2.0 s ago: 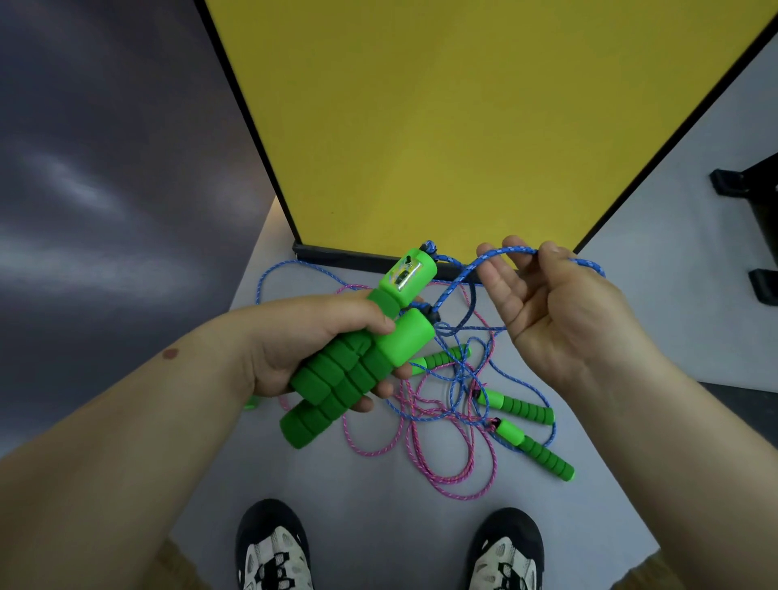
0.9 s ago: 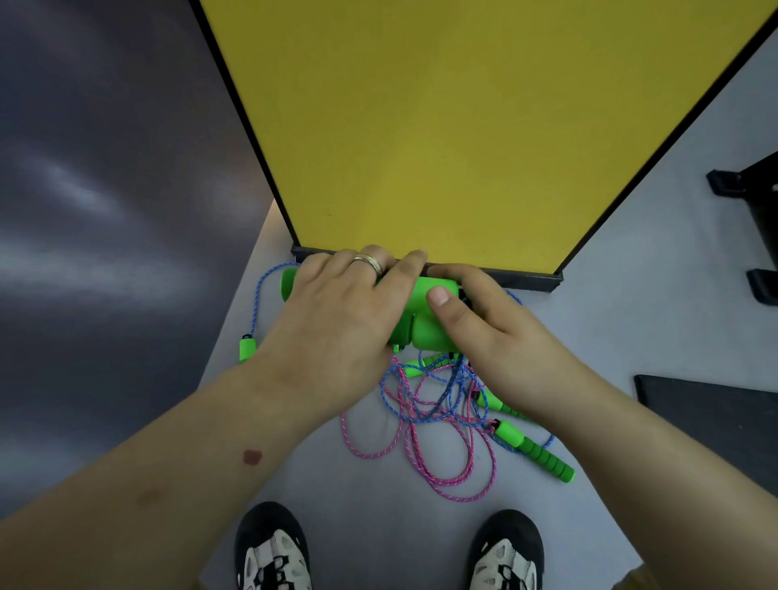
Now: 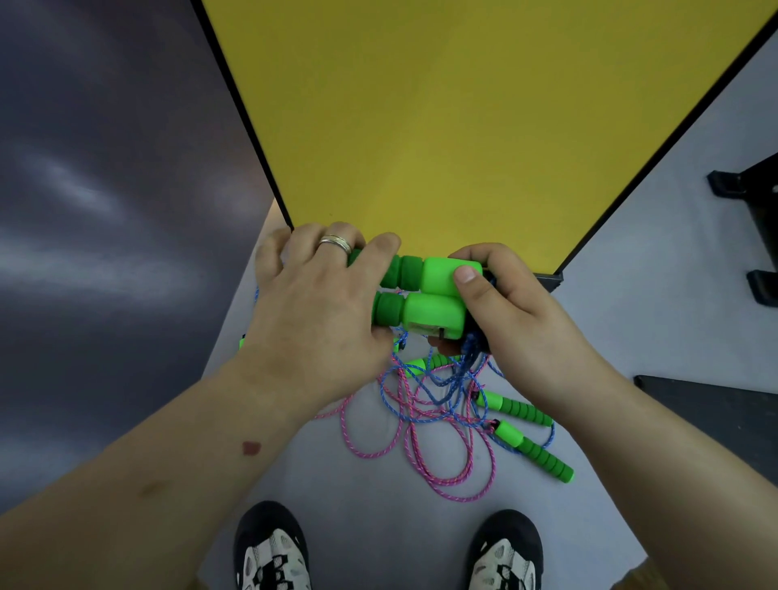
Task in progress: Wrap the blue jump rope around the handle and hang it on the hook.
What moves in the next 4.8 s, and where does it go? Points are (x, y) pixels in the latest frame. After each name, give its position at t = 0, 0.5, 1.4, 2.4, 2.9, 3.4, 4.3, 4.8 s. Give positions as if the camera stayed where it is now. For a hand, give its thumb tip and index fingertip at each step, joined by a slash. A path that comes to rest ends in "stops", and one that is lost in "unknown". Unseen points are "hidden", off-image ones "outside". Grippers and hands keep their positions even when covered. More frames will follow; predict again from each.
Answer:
blue jump rope with green handles: (407, 292) (407, 296) (409, 307) (393, 278) (388, 298) (409, 289) (392, 284) (408, 291)
left hand: (372, 329)/(380, 249) (375, 328)/(374, 269) (387, 321)/(382, 282) (363, 303)/(352, 274) (358, 311)/(364, 278) (387, 310)/(374, 278) (359, 297)/(354, 274) (377, 310)/(369, 279)
right hand: (460, 267)/(445, 271) (447, 275)/(442, 268) (445, 273)/(438, 277) (400, 319)/(393, 334) (414, 286)/(428, 290) (419, 237)/(441, 271) (436, 256)/(422, 253) (415, 224)/(425, 237)

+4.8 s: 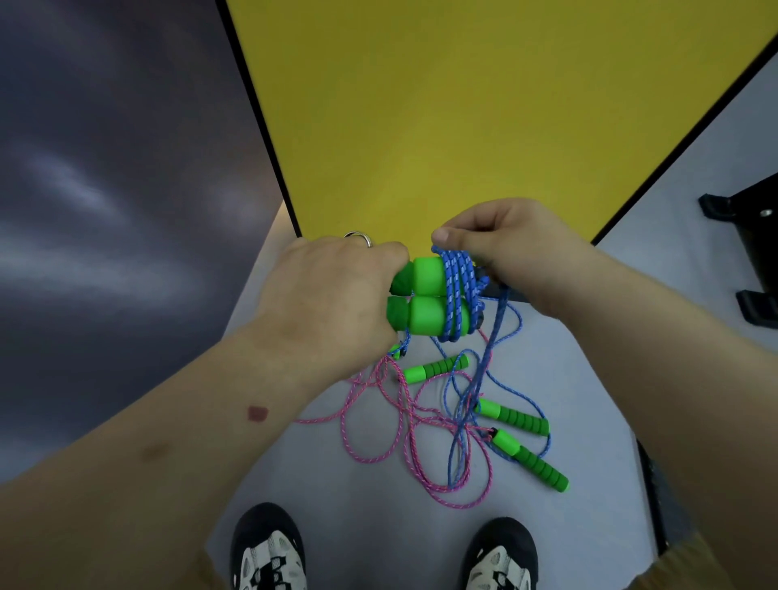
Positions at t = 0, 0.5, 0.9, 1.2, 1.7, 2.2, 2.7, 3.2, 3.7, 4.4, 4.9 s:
blue jump rope with green handles: (422, 296) (402, 272) (398, 280) (409, 292) (424, 291) (408, 271) (400, 286) (423, 299) (421, 285) (412, 306) (423, 295)
left hand: (392, 312)/(387, 282) (366, 302)/(358, 269) (357, 297)/(357, 274) (365, 298)/(370, 277) (378, 304)/(379, 279) (361, 294)/(358, 269) (369, 295)/(367, 274) (384, 304)/(383, 282) (368, 300)/(372, 275) (389, 300)/(378, 283) (362, 303)/(378, 270)
right hand: (430, 233)/(438, 246) (423, 311)/(416, 352) (434, 306)/(422, 316) (439, 248)/(425, 238) (439, 257)/(436, 262) (410, 313)/(408, 361) (404, 273)/(420, 306) (410, 227)/(439, 240) (434, 321)/(438, 336) (404, 290)/(439, 310) (420, 249)/(431, 264)

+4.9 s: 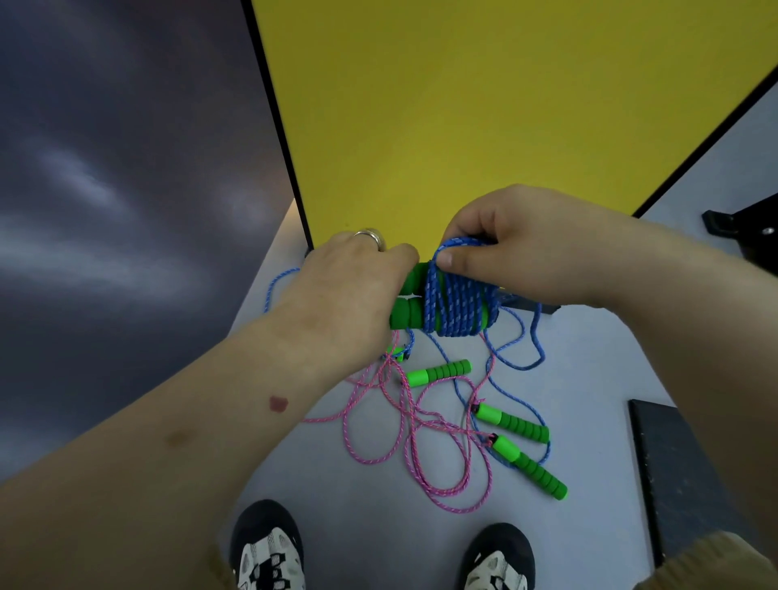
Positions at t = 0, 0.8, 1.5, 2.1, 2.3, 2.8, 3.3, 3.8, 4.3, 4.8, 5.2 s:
blue jump rope with green handles: (436, 297) (445, 270) (438, 306) (456, 278) (439, 251) (407, 235) (387, 215) (360, 203) (358, 211) (363, 197) (352, 198)
left hand: (375, 304)/(393, 272) (377, 296)/(382, 268) (392, 313)/(395, 293) (396, 306)/(403, 279) (409, 304)/(392, 261) (428, 272)/(393, 264) (418, 242)/(394, 245) (399, 215)/(385, 224) (397, 221)/(388, 223) (405, 234)/(375, 214) (398, 238)/(372, 211)
right hand: (437, 253)/(447, 268) (441, 314)/(445, 343) (425, 275)/(450, 280) (465, 276)/(461, 282) (429, 293)/(434, 321) (421, 306)/(436, 326) (400, 308)/(415, 307) (403, 303)/(414, 285) (396, 301)/(419, 286) (402, 283)/(414, 277) (405, 269)/(408, 252)

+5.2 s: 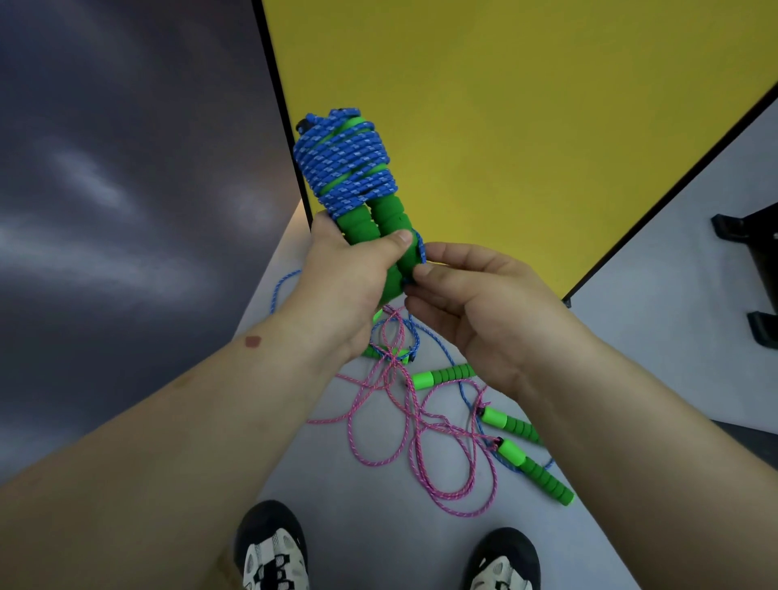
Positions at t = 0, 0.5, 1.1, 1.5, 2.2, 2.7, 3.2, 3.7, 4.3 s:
blue jump rope with green handles: (362, 199) (394, 230) (403, 243) (420, 274) (492, 276) (452, 292) outside hidden hidden
left hand: (407, 240)/(381, 212) (419, 248)/(406, 241) (426, 275)/(403, 208) (428, 308)/(413, 220) (438, 224)/(436, 162) (439, 188)/(458, 176) outside unknown
right hand: (414, 271)/(417, 254) (406, 285)/(418, 265) (427, 245)/(430, 213) (439, 245)/(438, 253) (461, 169)/(451, 190) (501, 197)/(488, 183) outside unknown

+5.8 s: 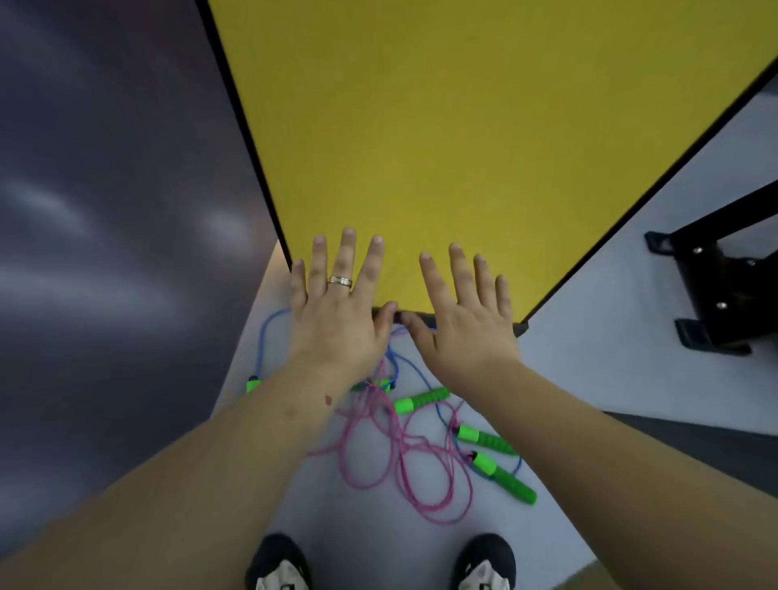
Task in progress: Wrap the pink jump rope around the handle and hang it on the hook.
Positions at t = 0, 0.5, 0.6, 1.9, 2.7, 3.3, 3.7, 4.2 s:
pink jump rope with green handles: (407, 444) (407, 444) (407, 444) (408, 421) (406, 415) (411, 434) (410, 448) (414, 443)
left hand: (394, 303)/(372, 237) (369, 416)/(354, 372) (367, 411)/(355, 370) (362, 374)/(380, 317) (420, 395)/(415, 390) (422, 418)/(423, 427) (427, 437)/(427, 447) (430, 429)/(430, 438)
right hand: (406, 310)/(428, 253) (402, 434)/(413, 394) (405, 430)/(413, 395) (417, 386)/(391, 380) (425, 391)/(410, 386) (440, 386)/(434, 382) (473, 374)/(466, 371) (443, 402)/(438, 390)

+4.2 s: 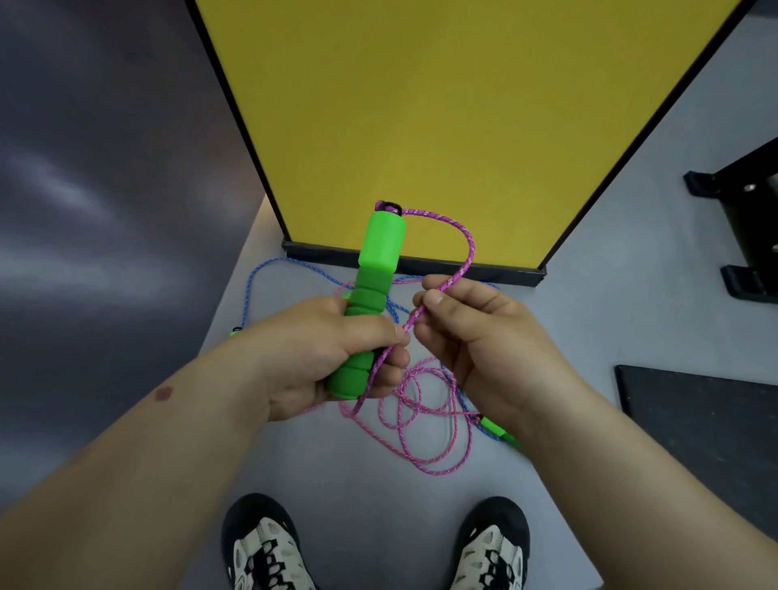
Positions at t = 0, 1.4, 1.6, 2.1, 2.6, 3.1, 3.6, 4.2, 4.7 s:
right hand: (427, 300)/(421, 285) (453, 278)/(447, 272) (414, 311)/(405, 297) (461, 276)/(457, 270) (410, 316)/(401, 304) (455, 279)/(452, 270) (410, 318)/(403, 299) (428, 300)/(421, 287) (437, 295)/(434, 278)

